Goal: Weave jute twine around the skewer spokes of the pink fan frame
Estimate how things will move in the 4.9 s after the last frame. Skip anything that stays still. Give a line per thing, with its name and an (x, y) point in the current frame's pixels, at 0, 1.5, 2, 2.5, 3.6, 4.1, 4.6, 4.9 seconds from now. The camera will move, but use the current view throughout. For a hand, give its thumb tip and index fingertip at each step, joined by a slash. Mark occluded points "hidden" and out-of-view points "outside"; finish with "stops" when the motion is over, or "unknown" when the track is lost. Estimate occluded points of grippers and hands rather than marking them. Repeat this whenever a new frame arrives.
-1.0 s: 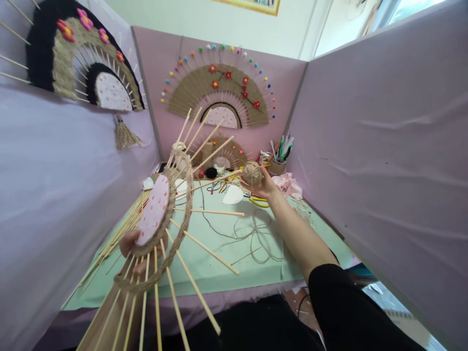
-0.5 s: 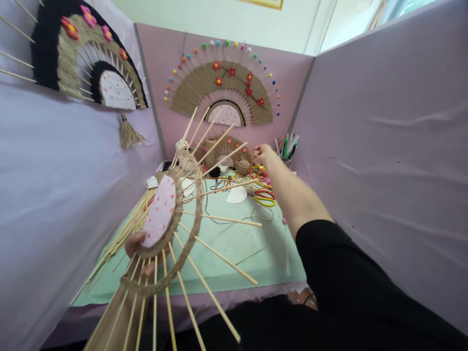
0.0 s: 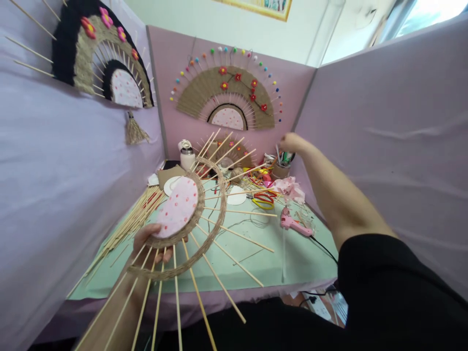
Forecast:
pink fan frame with skewer spokes: (186, 218) (196, 235) (195, 234) (215, 202) (215, 202) (222, 206) (212, 206) (210, 204)
jute twine strand: (257, 175) (245, 217) (244, 218) (249, 215) (248, 230) (257, 233) (257, 236) (257, 240)
left hand: (162, 226)/(182, 215) (163, 209)/(182, 215) (168, 210)/(185, 217) (184, 206)/(194, 194) (206, 205)/(225, 203) (210, 209)/(231, 214) (200, 206)/(222, 210) (200, 205)/(221, 208)
right hand: (279, 135)/(279, 143) (252, 223)/(235, 206) (248, 214)/(236, 208) (253, 200)/(249, 201) (247, 226)/(243, 221) (256, 233)/(258, 241) (258, 235)/(261, 243) (260, 240)/(261, 247)

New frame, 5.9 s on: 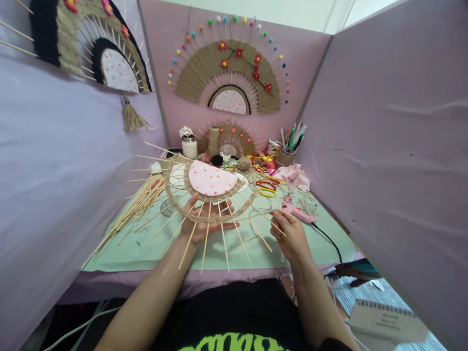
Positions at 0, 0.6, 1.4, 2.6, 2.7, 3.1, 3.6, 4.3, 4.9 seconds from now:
pink fan frame with skewer spokes: (211, 192) (212, 194) (203, 190) (219, 197) (221, 198) (209, 191) (205, 192) (205, 192) (199, 190)
jute twine strand: (269, 213) (265, 210) (279, 207) (280, 204) (280, 207) (278, 210) (266, 204) (256, 208) (266, 213)
left hand: (200, 192)/(219, 198) (195, 192)/(226, 198) (192, 190)/(217, 189) (202, 194)/(231, 205) (203, 195)/(233, 207) (196, 189)/(224, 192) (192, 191)/(219, 191) (193, 194)/(219, 192) (193, 193)/(216, 190)
right hand: (273, 211)/(271, 213) (270, 210)/(273, 216) (286, 208)/(284, 209) (285, 203)/(283, 205) (285, 206)/(284, 209) (287, 216)/(279, 212) (272, 215)/(268, 204) (262, 221)/(257, 210) (276, 224)/(267, 215)

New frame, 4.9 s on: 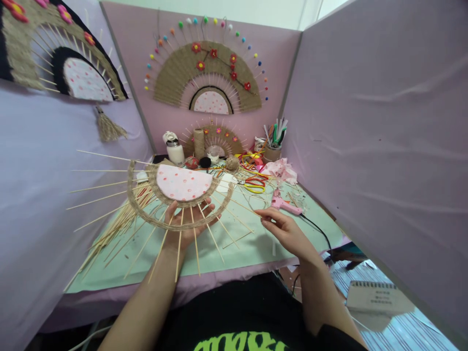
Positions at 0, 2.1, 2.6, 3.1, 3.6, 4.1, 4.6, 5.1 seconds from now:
pink fan frame with skewer spokes: (183, 196) (191, 218) (192, 218) (192, 207) (218, 197) (202, 215) stops
jute twine strand: (252, 211) (238, 212) (236, 213) (241, 207) (245, 176) (214, 187) (223, 183) (225, 169)
right hand: (263, 221)/(254, 212) (237, 213)/(228, 214) (238, 208)/(228, 214) (245, 202)/(236, 208) (241, 175)/(239, 182) (210, 189)/(213, 196) (223, 185)/(222, 185) (225, 170)/(227, 169)

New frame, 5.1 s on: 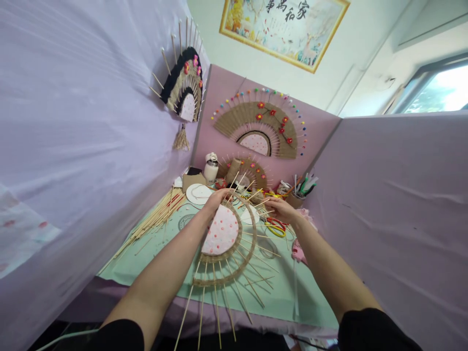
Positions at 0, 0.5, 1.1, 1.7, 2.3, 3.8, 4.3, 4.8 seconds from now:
jute twine strand: (263, 202) (264, 207) (269, 199) (275, 190) (264, 216) (278, 214) (284, 205) (270, 226)
left hand: (232, 190)/(236, 191) (235, 196)/(238, 193) (231, 201)/(242, 189) (231, 203)/(240, 189) (226, 196)/(236, 184) (225, 193)/(242, 199) unknown
right hand: (264, 203)/(264, 203) (264, 209)/(261, 209) (270, 197)/(264, 209) (281, 188)/(279, 189) (282, 202)/(264, 216) (277, 212)/(271, 215) (289, 206)/(284, 209) (291, 218)/(268, 227)

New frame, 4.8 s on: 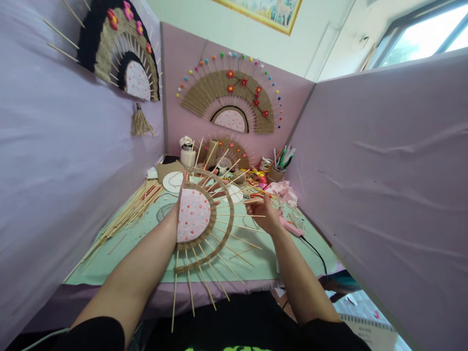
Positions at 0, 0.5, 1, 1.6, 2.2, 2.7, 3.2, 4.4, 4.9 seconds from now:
pink fan frame with skewer spokes: (201, 221) (200, 221) (204, 214) (208, 206) (208, 211) (208, 206) (208, 203) (209, 201) (209, 196)
jute twine strand: (247, 203) (241, 214) (246, 205) (242, 194) (252, 197) (257, 186) (260, 187) (253, 197) (265, 195)
right hand: (266, 191)/(246, 203) (262, 207)/(240, 213) (261, 198)/(244, 202) (270, 179)/(241, 193) (266, 182)/(250, 200) (258, 185)/(252, 190) (282, 179)/(259, 188) (260, 197)/(255, 203) (276, 193)/(265, 196)

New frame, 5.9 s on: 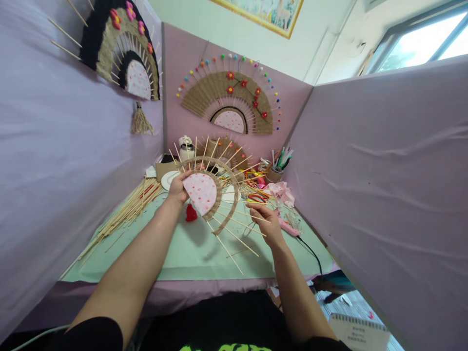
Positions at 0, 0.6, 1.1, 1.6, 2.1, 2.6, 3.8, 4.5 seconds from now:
pink fan frame with skewer spokes: (208, 191) (206, 191) (206, 186) (213, 184) (221, 184) (234, 177) (217, 175) (210, 169)
jute twine strand: (247, 205) (267, 200) (255, 207) (230, 215) (232, 213) (244, 207) (237, 223) (270, 211)
left hand: (193, 171)/(201, 165) (191, 171)/(198, 164) (189, 170)/(195, 164) (196, 174)/(199, 167) (200, 171)/(200, 169) (239, 197)/(240, 201) (220, 196)/(237, 188) (216, 196)/(234, 192)
right hand: (249, 210)/(247, 205) (272, 205)/(270, 204) (256, 210)/(251, 207) (225, 215)/(231, 202) (237, 201)/(239, 206) (246, 198)/(245, 201) (240, 226)/(233, 223) (274, 210)/(271, 212)

